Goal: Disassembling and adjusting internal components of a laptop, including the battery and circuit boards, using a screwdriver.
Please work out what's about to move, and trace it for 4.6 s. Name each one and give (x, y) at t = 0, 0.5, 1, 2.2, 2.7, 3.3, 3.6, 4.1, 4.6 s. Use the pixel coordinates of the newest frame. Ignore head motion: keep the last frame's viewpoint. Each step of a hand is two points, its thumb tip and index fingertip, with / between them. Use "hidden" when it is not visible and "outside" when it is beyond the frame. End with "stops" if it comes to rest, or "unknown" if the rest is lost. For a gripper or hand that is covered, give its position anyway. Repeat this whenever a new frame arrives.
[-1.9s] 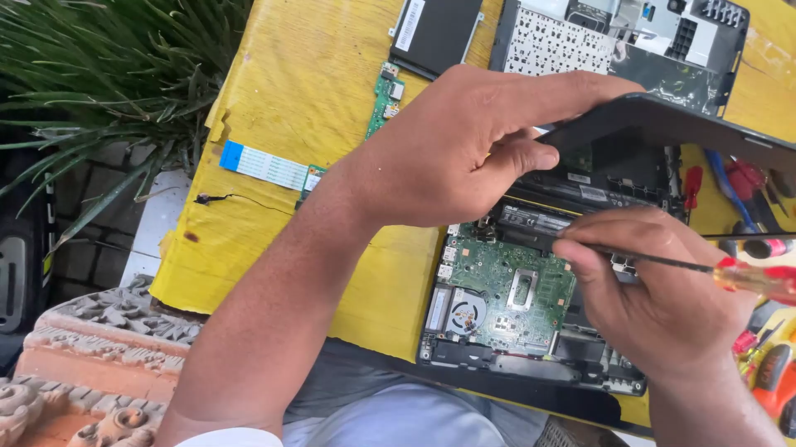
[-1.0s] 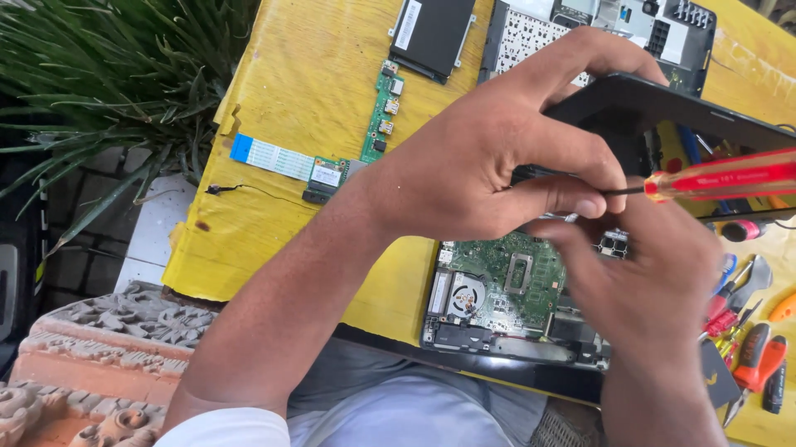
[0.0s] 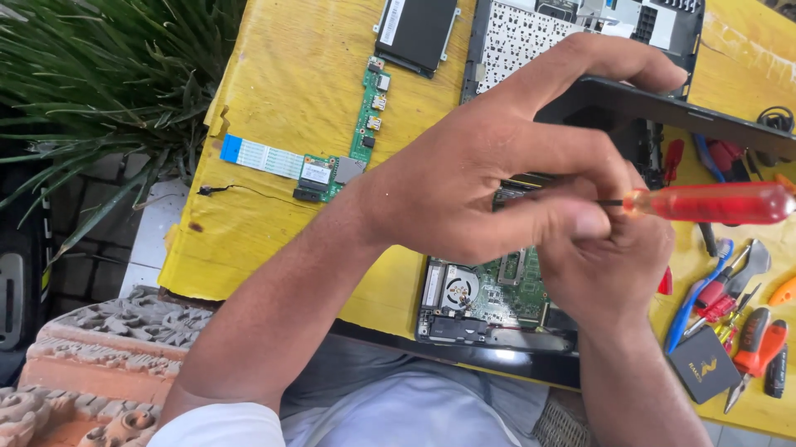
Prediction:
long red-handled screwdriver: (632, 202) (635, 189) (629, 201) outside (751, 401) (697, 387) (692, 382) (681, 378) (685, 380)
open black laptop with exposed motherboard: (522, 258) (523, 244) (521, 243) (562, 207) stops
left hand: (600, 199)/(621, 214) (589, 168)/(593, 210) (608, 190)/(605, 215) (551, 150)/(605, 68) (528, 238)/(539, 236) (486, 217)/(486, 218) (483, 223)/(483, 220) (484, 222)/(481, 225) (483, 227)/(480, 216)
right hand: (548, 200)/(541, 215) (546, 188)/(575, 236) (542, 206)/(584, 258) (705, 326)/(755, 344) (714, 372)/(718, 375) (658, 355)/(662, 364) (655, 356)/(661, 362) (653, 359)/(661, 362) (651, 353)/(662, 357)

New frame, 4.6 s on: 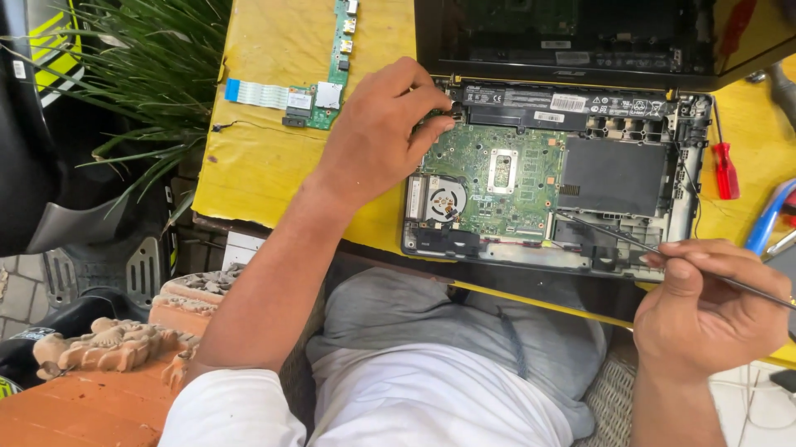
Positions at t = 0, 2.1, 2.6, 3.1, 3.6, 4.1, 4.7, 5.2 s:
long red-handled screwdriver: (734, 283) hidden hidden (650, 285) (679, 289) (678, 296) (674, 287) (676, 286)
left hand: (450, 119)/(445, 107) (446, 93)/(438, 88) (444, 93)/(434, 92) (444, 88)/(443, 91) (436, 83)/(430, 98) (441, 87)/(431, 100) (438, 88)/(431, 102) (435, 92)/(435, 107)
right hand: (681, 252)/(704, 261) (697, 226)/(683, 231) unknown

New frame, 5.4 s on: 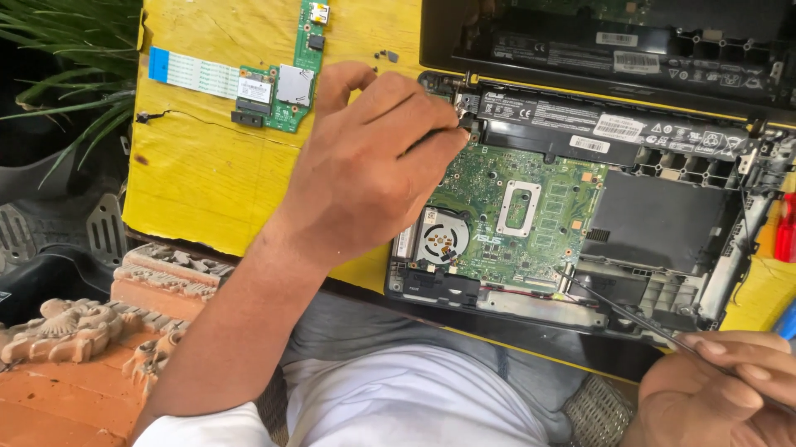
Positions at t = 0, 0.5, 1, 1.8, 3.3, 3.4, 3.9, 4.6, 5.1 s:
long red-handled screwdriver: (721, 369) (754, 388) (779, 407) (788, 407) outside outside outside outside outside
left hand: (462, 128)/(453, 142) (458, 152)/(461, 146) (476, 184)/(476, 146) (466, 176)/(477, 143) (466, 170)/(477, 150) (466, 171)/(478, 150) (464, 152)/(477, 150) (483, 163)/(479, 160) (484, 195)/(482, 153)
right hand: (743, 395)/(740, 373) (747, 389)/(751, 375) (749, 393)/(750, 380) (751, 384)/(752, 376) (756, 388)/(746, 370) (755, 388)/(746, 371) (755, 388)/(745, 372) (761, 390)/(750, 373) (767, 382)/(762, 370)

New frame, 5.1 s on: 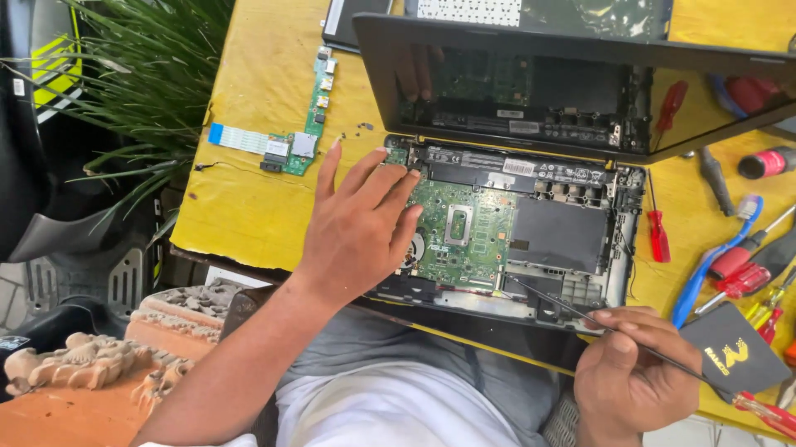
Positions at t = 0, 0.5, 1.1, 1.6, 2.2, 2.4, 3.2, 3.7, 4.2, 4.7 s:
long red-handled screwdriver: (678, 365) (693, 369) (696, 364) (694, 368) (693, 366) (694, 368) (696, 371) (696, 373) (695, 373) (676, 361)
left hand: (418, 205)/(416, 179) (439, 248)/(414, 184) (502, 256)/(492, 182) (524, 235)/(527, 187) (536, 232)/(549, 179) (553, 243)/(551, 175) (564, 206)/(582, 189) (539, 206)/(578, 189) (549, 237)/(562, 180) (496, 239)/(479, 165)
right hand: (623, 333)/(631, 333) (633, 334)/(635, 329) (640, 335)/(639, 331) (638, 338)/(635, 335) (638, 339)/(635, 335) (639, 340)/(636, 337) (642, 340)/(637, 337) (640, 340)/(637, 337) (639, 342)/(635, 336) (632, 335)/(636, 326)

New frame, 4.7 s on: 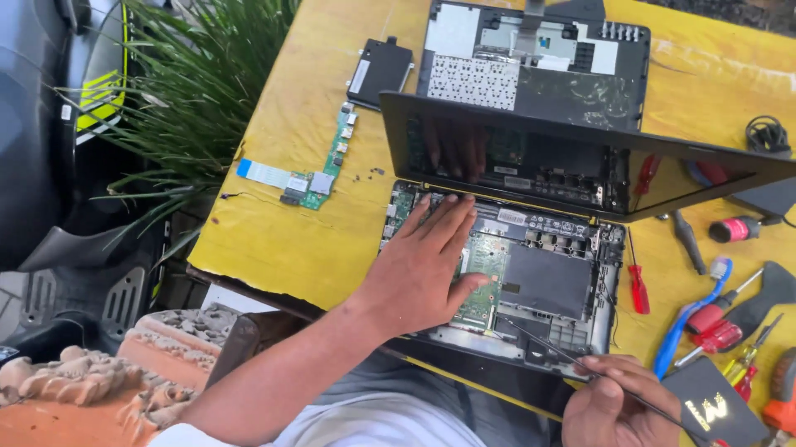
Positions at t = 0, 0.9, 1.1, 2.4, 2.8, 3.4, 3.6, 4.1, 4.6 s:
long red-handled screwdriver: (653, 407) (638, 395) (644, 399) (657, 410) (645, 405) (641, 410) (640, 404) (649, 395) (656, 396)
left hand: (488, 279)/(476, 211) (382, 265)/(378, 229) (391, 261)/(387, 220) (387, 337)/(378, 262) (383, 331)/(374, 258) (380, 328)/(371, 272) (370, 319)/(368, 269) (374, 305)/(374, 278) (378, 304)/(380, 263)
right hand: (611, 378)/(617, 371) (617, 374)/(621, 369) (615, 371)/(621, 367) (607, 383)/(613, 374) (606, 378)/(618, 371) (596, 376)/(609, 373) (595, 379)/(607, 372) (619, 368)/(623, 368) (630, 385)/(626, 367)

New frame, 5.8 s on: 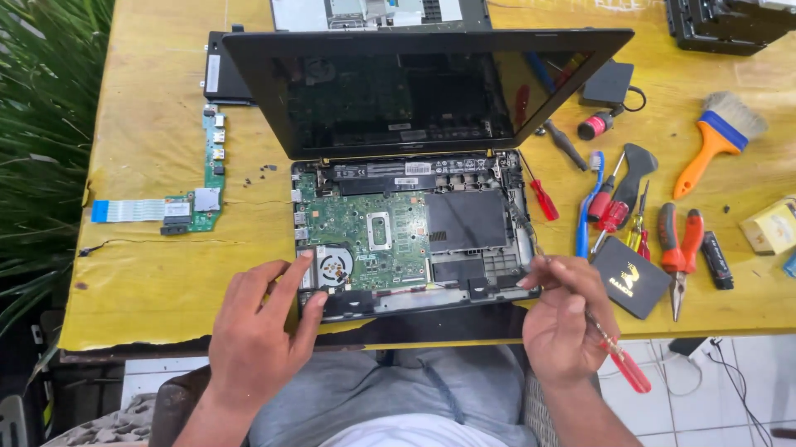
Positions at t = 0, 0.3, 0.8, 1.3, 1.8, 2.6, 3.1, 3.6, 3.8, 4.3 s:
long red-handled screwdriver: (575, 302) (485, 336) (476, 321) (483, 329) (614, 319) (618, 333) (654, 336) (635, 303) (606, 289) (591, 283)
green L-shaped circuit board with ribbon cable: (209, 191) (209, 191) (209, 191) (185, 201) (450, 290) (569, 295) (589, 292) (561, 268) (543, 257) (533, 250)
left hand: (320, 295)/(307, 258) (312, 296)/(302, 259) (180, 248)/(174, 199) (169, 255)/(163, 201) (422, 352)/(429, 303) (565, 348)/(558, 296) (506, 206)/(513, 216) (499, 205)/(496, 202) (478, 203)/(476, 197) (460, 200)/(459, 199)
right hand: (575, 304)/(555, 275) (486, 351)/(464, 322) (480, 346)/(460, 318) (483, 347)/(466, 317) (591, 341)/(593, 316) (573, 322)/(594, 313) (600, 317)/(626, 309) (577, 287)/(597, 276) (557, 277)/(575, 265) (548, 271)/(560, 263)

